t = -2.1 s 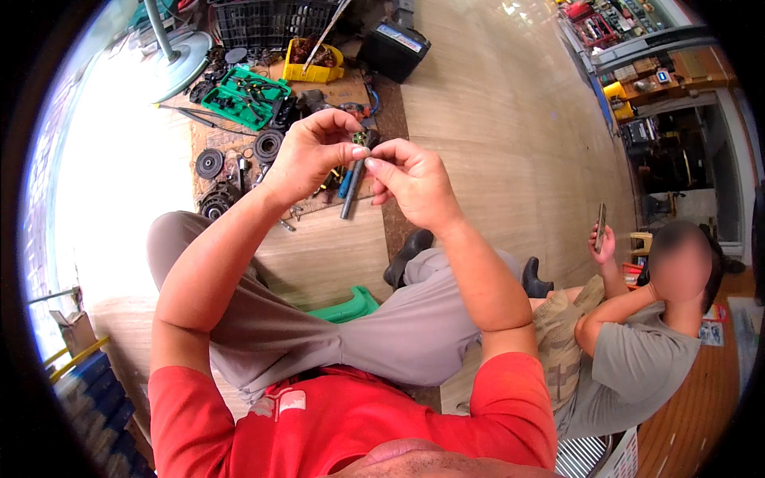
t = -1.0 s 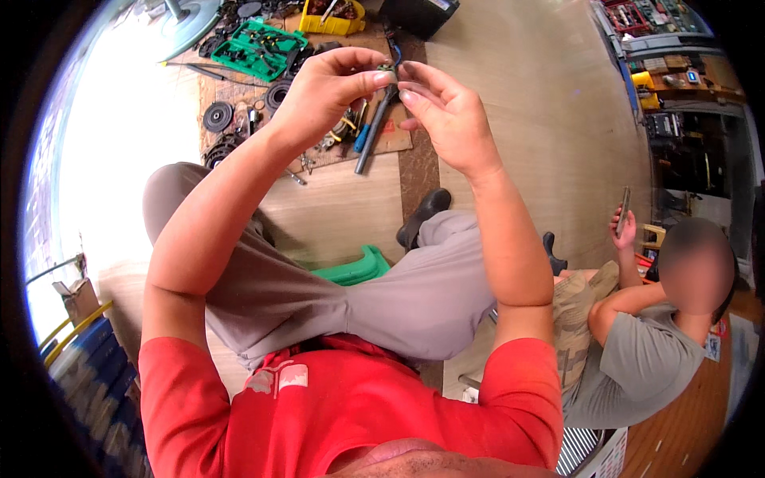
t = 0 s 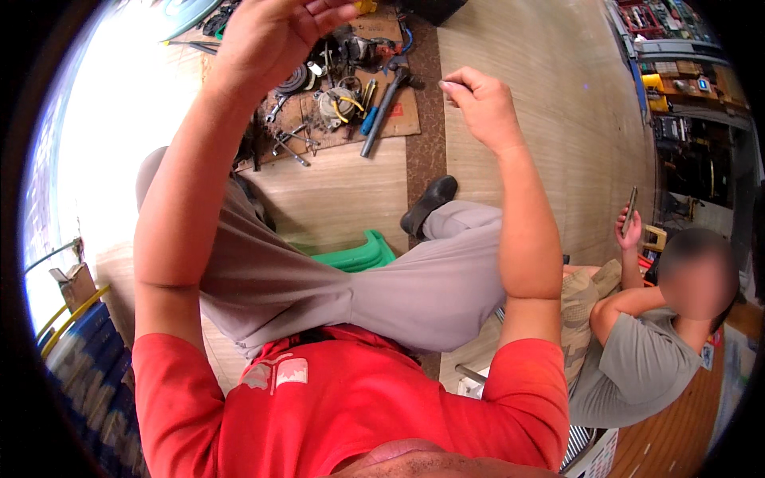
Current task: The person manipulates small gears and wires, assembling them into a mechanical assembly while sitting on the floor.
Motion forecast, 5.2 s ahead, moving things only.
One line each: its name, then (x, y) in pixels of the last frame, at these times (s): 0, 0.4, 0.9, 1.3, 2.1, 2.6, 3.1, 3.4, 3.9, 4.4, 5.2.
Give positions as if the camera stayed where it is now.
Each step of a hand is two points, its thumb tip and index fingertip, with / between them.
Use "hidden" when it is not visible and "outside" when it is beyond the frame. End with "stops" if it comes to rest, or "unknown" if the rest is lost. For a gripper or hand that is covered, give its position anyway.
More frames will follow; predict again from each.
small green motor rotor: hidden hidden hidden (405, 63) (393, 68) (373, 21) (399, 45) (390, 30) hidden hidden (400, 63)
thin copper wire: hidden hidden hidden hidden (417, 63) (416, 68) (405, 63) (398, 60) hidden hidden hidden
left hand: outside outside outside (404, 71)/(408, 55) (393, 85)/(395, 60) (362, 11)/(383, 12) (395, 53)/(402, 38) (384, 28)/(399, 27) outside outside (396, 73)/(401, 59)
right hand: (447, 85)/(447, 83) (485, 98)/(487, 97) (515, 117)/(528, 103) (408, 73)/(408, 25) (432, 68)/(433, 63) (427, 77)/(427, 74) (407, 59)/(392, 43) (404, 65)/(399, 69) (486, 80)/(485, 75) (553, 132)/(555, 130) (398, 97)/(404, 43)

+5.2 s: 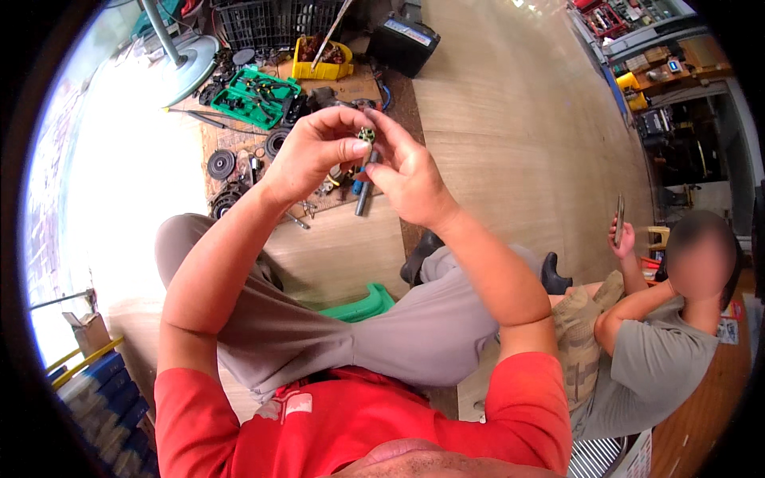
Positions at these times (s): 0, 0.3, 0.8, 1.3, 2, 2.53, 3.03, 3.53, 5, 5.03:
small green motor rotor: (366, 135) (360, 131) (370, 148) (359, 123) (361, 128) (298, 80) (270, 75) (333, 100) (365, 144) (365, 143)
thin copper wire: hidden (365, 153) (394, 133) (383, 136) (369, 139) (391, 141) hidden hidden (393, 131) (393, 131)
left hand: (363, 145)/(367, 131) (362, 143)/(359, 120) (372, 159)/(375, 141) (352, 129)/(360, 120) (362, 132)/(362, 126) (292, 79)/(304, 78) (258, 67)/(272, 68) (332, 105)/(334, 97) (364, 155)/(368, 137) (364, 152)/(369, 136)
right hand: (370, 164)/(369, 114) (368, 158)/(365, 144) (405, 137)/(408, 133) (379, 155)/(379, 128) (373, 143)/(371, 145) (402, 143)/(407, 141) (492, 137)/(494, 134) (476, 146)/(472, 120) (400, 133)/(397, 134) (400, 133)/(397, 134)

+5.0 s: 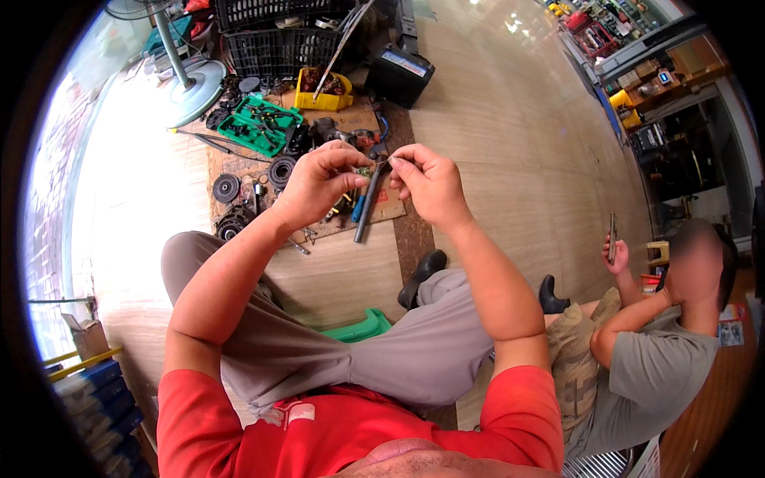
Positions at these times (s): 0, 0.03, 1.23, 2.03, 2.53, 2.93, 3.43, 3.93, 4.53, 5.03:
small green motor rotor: (362, 172) (362, 171) (273, 99) (280, 168) (288, 178) (263, 108) hidden hidden hidden hidden
thin copper wire: (387, 160) (387, 160) (425, 144) (465, 127) (461, 142) (416, 153) (338, 171) (289, 183) (321, 179) (316, 156)
left hand: (361, 182)/(365, 166) (361, 179)/(365, 165) (261, 96)/(275, 96) (267, 163)/(273, 164) (277, 176)/(283, 178) (278, 110)/(278, 112) (336, 194)/(339, 191) (263, 146)/(281, 154) (264, 129)/(281, 138) (308, 160)/(316, 150)
right hand: (393, 162)/(391, 163) (394, 162)/(390, 163) (428, 147)/(423, 145) (466, 131)/(461, 129) (461, 146)/(458, 144) (420, 157)/(419, 153) (349, 163)/(350, 160) (308, 194)/(310, 189) (345, 185)/(345, 179) (316, 162)/(304, 160)

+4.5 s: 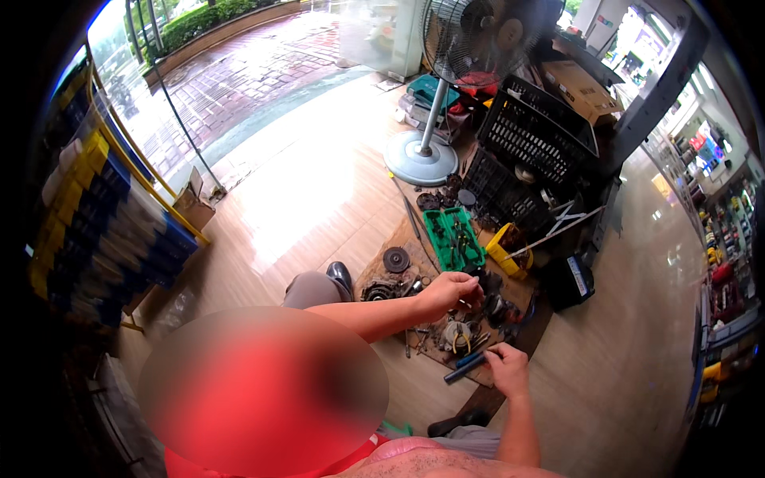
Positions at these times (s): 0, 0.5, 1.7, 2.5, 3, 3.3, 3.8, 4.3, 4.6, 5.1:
thin copper wire: (480, 339) (491, 325) (497, 317) (490, 320) (502, 323) (502, 327) (490, 324) (491, 323) (491, 327) (480, 318)
left hand: (477, 279)/(481, 294) (486, 324)/(494, 321) (484, 298)/(493, 307) (491, 310)/(497, 319) (501, 318)/(504, 323) (502, 322)/(503, 327) (495, 309)/(496, 317) (491, 316)/(494, 321) (492, 320)/(496, 323) (486, 294)/(486, 300)
right hand: (489, 354)/(492, 349) (488, 329)/(482, 319) (504, 324)/(498, 323) (487, 327)/(485, 326) (490, 330)/(486, 329) (491, 331)/(487, 331) (483, 331)/(478, 331) (481, 330)/(476, 329) (481, 330)/(477, 327) (477, 328)/(471, 332)

